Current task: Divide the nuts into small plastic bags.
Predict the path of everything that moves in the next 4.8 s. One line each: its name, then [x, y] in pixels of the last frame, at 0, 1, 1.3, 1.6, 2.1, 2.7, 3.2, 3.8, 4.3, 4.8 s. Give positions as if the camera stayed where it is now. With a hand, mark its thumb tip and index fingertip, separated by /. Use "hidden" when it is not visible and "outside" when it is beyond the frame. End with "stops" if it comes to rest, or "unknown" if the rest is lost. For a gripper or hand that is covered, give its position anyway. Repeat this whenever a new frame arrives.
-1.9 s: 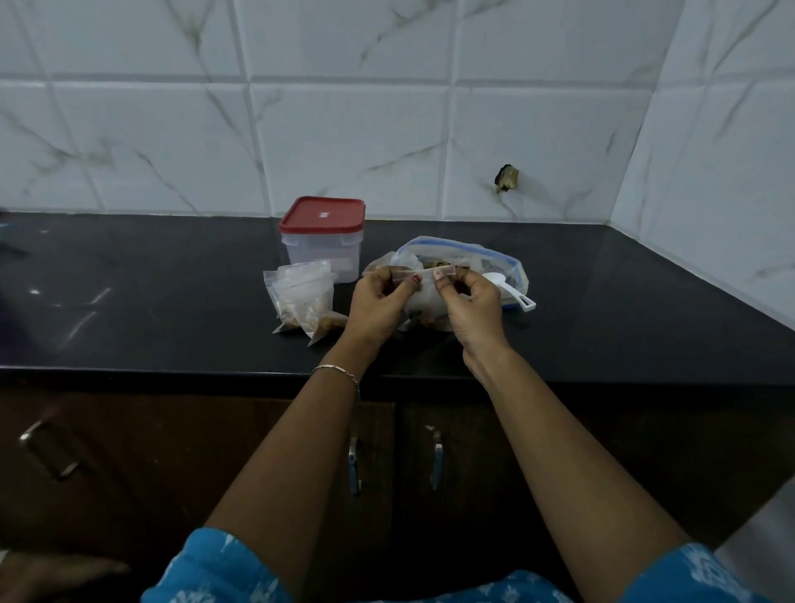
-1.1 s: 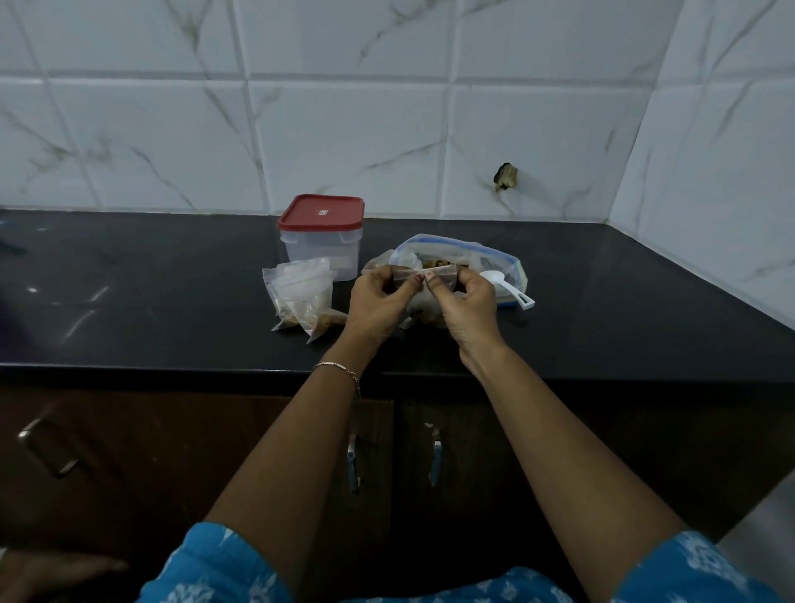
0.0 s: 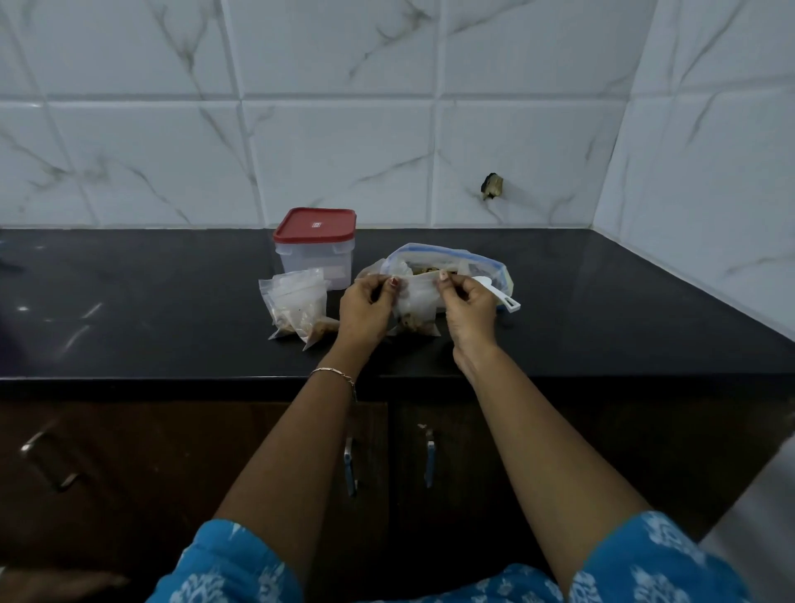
small clear bag of nuts: [416, 306] [422, 312] [401, 313] [311, 312] [298, 322] [312, 320] [329, 312] stops
white plastic spoon: [499, 295] [499, 295] [499, 295] [499, 295] [499, 295] [499, 295] [495, 291] [537, 269] [574, 299] [573, 295]
left hand: [396, 280]/[405, 282] [402, 282]/[408, 290] [377, 281]/[379, 293] [296, 268]/[299, 282] [307, 303]/[294, 300] [318, 300]/[311, 294] [446, 320]/[424, 288] [458, 316]/[428, 279] [458, 321]/[430, 281] [389, 284]/[381, 276]
right hand: [439, 273]/[436, 276] [442, 277]/[434, 283] [441, 271]/[433, 268] [341, 315]/[339, 280] [317, 338]/[316, 293] [377, 312]/[374, 280] [506, 308]/[519, 290] [548, 282]/[550, 277] [600, 298]/[593, 300] [520, 273]/[526, 272]

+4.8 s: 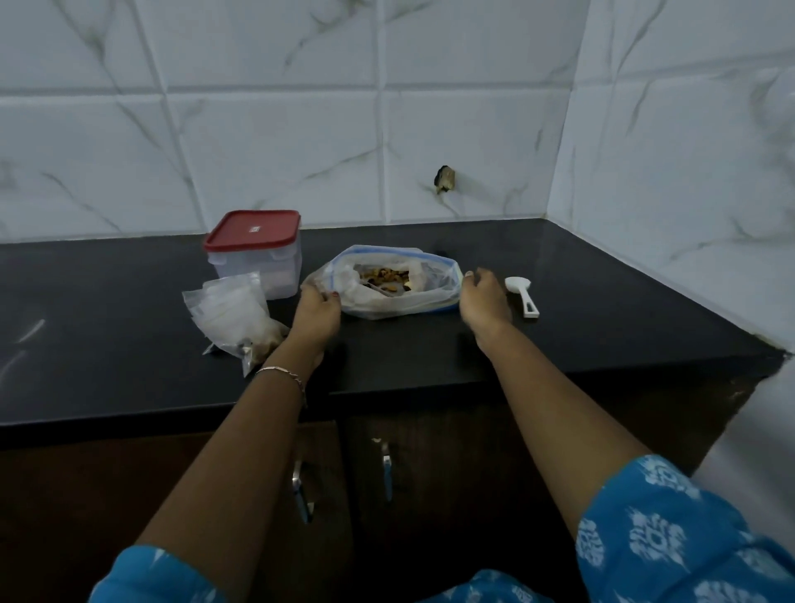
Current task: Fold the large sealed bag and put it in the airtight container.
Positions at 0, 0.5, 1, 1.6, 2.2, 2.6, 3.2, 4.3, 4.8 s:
large zip bag of nuts with blue seal: [388, 282] [388, 275] [374, 255] [379, 261] [380, 263] [375, 262] [375, 242] stops
left hand: [335, 290]/[327, 281] [326, 287]/[338, 278] [318, 242]/[302, 232] [305, 207]/[279, 181] [307, 225]/[318, 235] [313, 244]/[310, 227] [287, 185]/[290, 178] [292, 178]/[303, 185] [301, 189]/[272, 179]
right hand: [471, 271]/[478, 268] [471, 254]/[453, 270] [452, 212]/[459, 213] [458, 222]/[457, 205] [460, 209]/[444, 221] [447, 206]/[463, 189] [469, 181]/[461, 163] [452, 175]/[454, 175] [464, 185]/[468, 172]

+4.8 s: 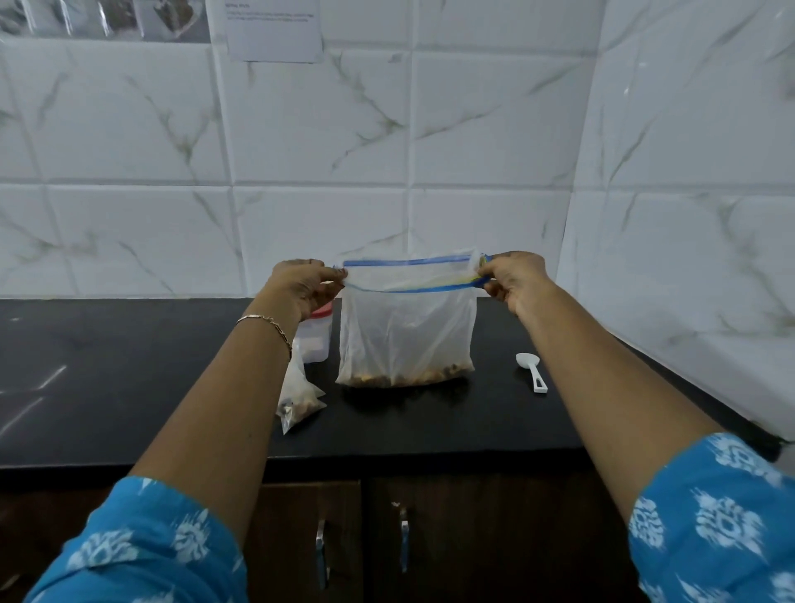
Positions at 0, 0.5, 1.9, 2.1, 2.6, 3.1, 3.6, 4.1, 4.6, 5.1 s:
left hand: [347, 275]/[327, 268] [326, 263]/[348, 257] [347, 248]/[346, 238] [348, 248]/[316, 261] [328, 281]/[315, 272] [360, 270]/[365, 255] [367, 252]/[360, 256] [332, 242]/[334, 246] [323, 238]/[311, 240] [321, 241]/[313, 229]
right hand: [480, 276]/[484, 267] [490, 271]/[478, 264] [479, 250]/[490, 248] [485, 248]/[508, 267] [463, 253]/[467, 265] [488, 252]/[486, 246] [446, 251]/[441, 250] [451, 244]/[467, 254] [482, 240]/[494, 245] [492, 230]/[498, 222]

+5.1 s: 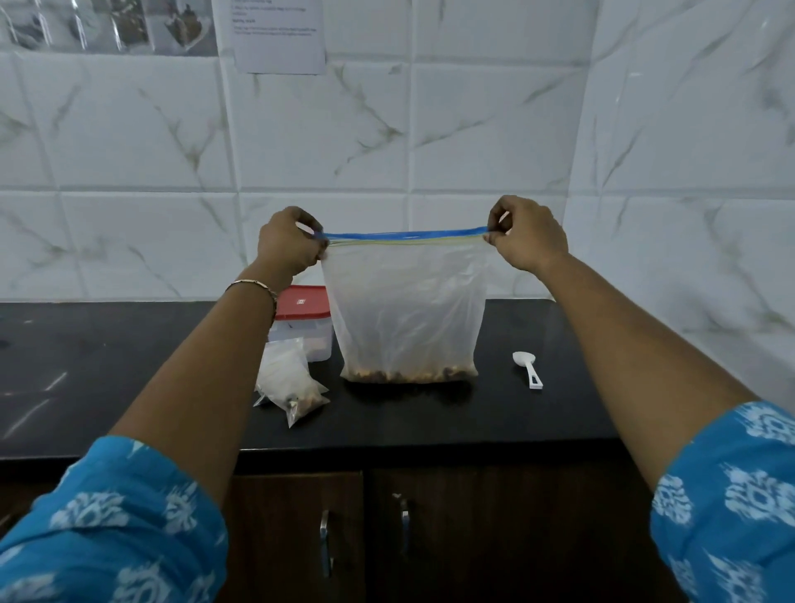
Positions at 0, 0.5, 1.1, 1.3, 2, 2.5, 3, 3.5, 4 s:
large zip bag of nuts with blue seal: [406, 308] [409, 310] [410, 295] [420, 263] [423, 319] [420, 333] [423, 334] [425, 342] [416, 343]
left hand: [325, 244]/[317, 232] [345, 248]/[345, 275] [345, 244]/[359, 251] [361, 220]/[376, 230] [359, 317]/[364, 334] [422, 358]/[415, 344] [409, 374]/[407, 350] [401, 346]/[400, 345] [416, 370]/[405, 363]
right hand: [487, 233]/[493, 225] [470, 242]/[477, 270] [473, 238]/[461, 246] [484, 220]/[468, 229] [478, 322]/[484, 337] [470, 366]/[465, 333] [448, 372]/[448, 352] [459, 341]/[465, 349] [445, 365]/[446, 362]

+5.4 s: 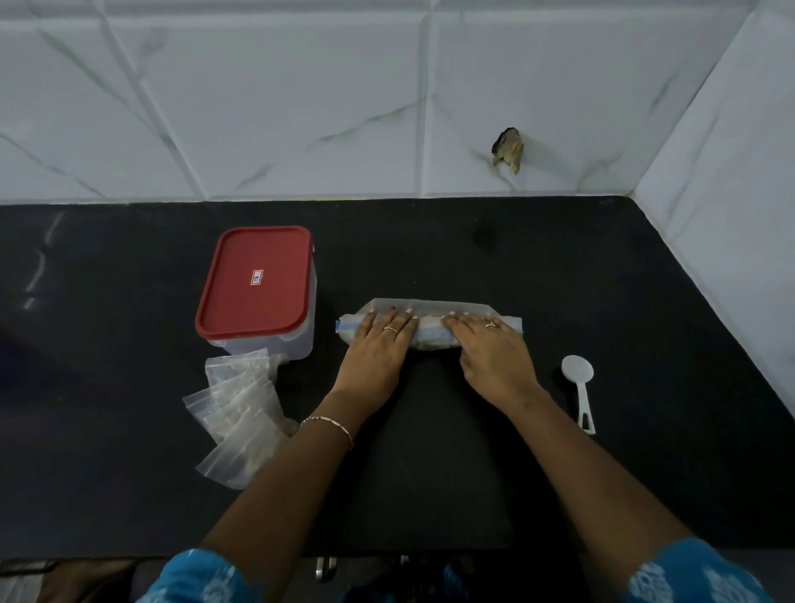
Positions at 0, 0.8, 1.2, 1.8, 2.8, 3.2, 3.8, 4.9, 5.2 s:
large zip bag of nuts with blue seal: [430, 324] [425, 280] [429, 297] stops
clear plastic container: [263, 336] [263, 336] [275, 328] [272, 300] [497, 405] [525, 399] [527, 379] [519, 369] [535, 351]
red container lid: [257, 279] [257, 279] [263, 278] [259, 246] [512, 348] [541, 346] [553, 339] [580, 311] [648, 284]
left hand: [397, 347]/[413, 308] [405, 289]/[399, 243] [230, 275]/[197, 258] [202, 268]/[209, 277] [453, 358]/[455, 356] [521, 386]/[486, 355] [517, 416]/[500, 359] [533, 421]/[496, 336] [531, 420]/[493, 334]
right hand: [470, 358]/[450, 322] [439, 288]/[437, 255] [323, 283]/[334, 259] [298, 270]/[294, 258] [567, 379]/[568, 367] [599, 373]/[588, 357] [479, 391]/[525, 327] [588, 328]/[570, 312] [683, 284]/[688, 290]

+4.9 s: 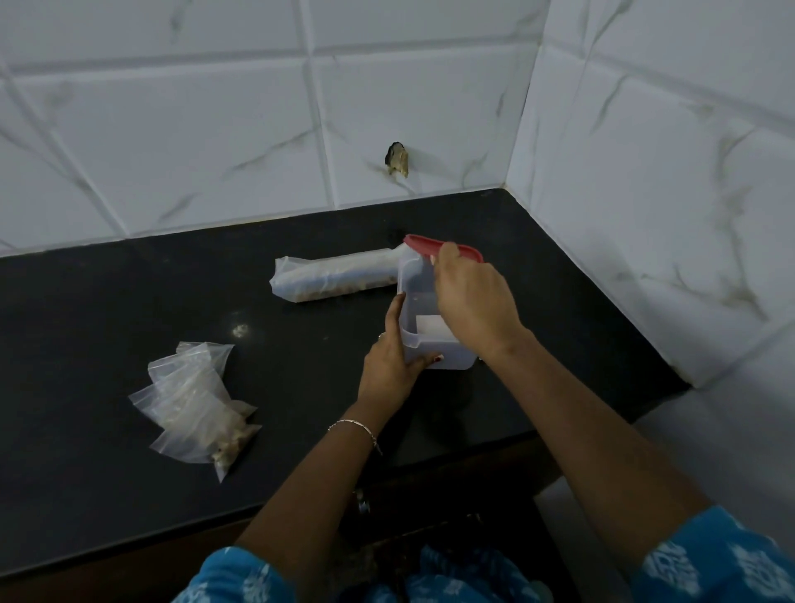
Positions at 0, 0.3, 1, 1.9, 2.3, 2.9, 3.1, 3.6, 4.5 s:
large zip bag of nuts with blue seal: [343, 274] [343, 274] [343, 274] [354, 267] [350, 269] [342, 278] [344, 260] [431, 234] [443, 282]
clear plastic container: [430, 323] [440, 307] [453, 301] [463, 318] stops
red container lid: [443, 250] [477, 219] [566, 314] stops
left hand: [439, 351]/[397, 289] [438, 352]/[397, 290] [461, 345]/[416, 285] [341, 272]/[329, 253] [340, 265]/[336, 252] [346, 272]/[342, 275] [346, 248]/[346, 251] [431, 235]/[432, 233] [418, 268]/[413, 260]
right hand: [447, 257]/[438, 253] [494, 213]/[503, 219] [617, 335]/[599, 331] [416, 261]/[415, 234] [405, 250]/[408, 235] [405, 249]/[408, 238] [406, 241]/[406, 228] [448, 219]/[455, 206] [454, 287]/[449, 282]

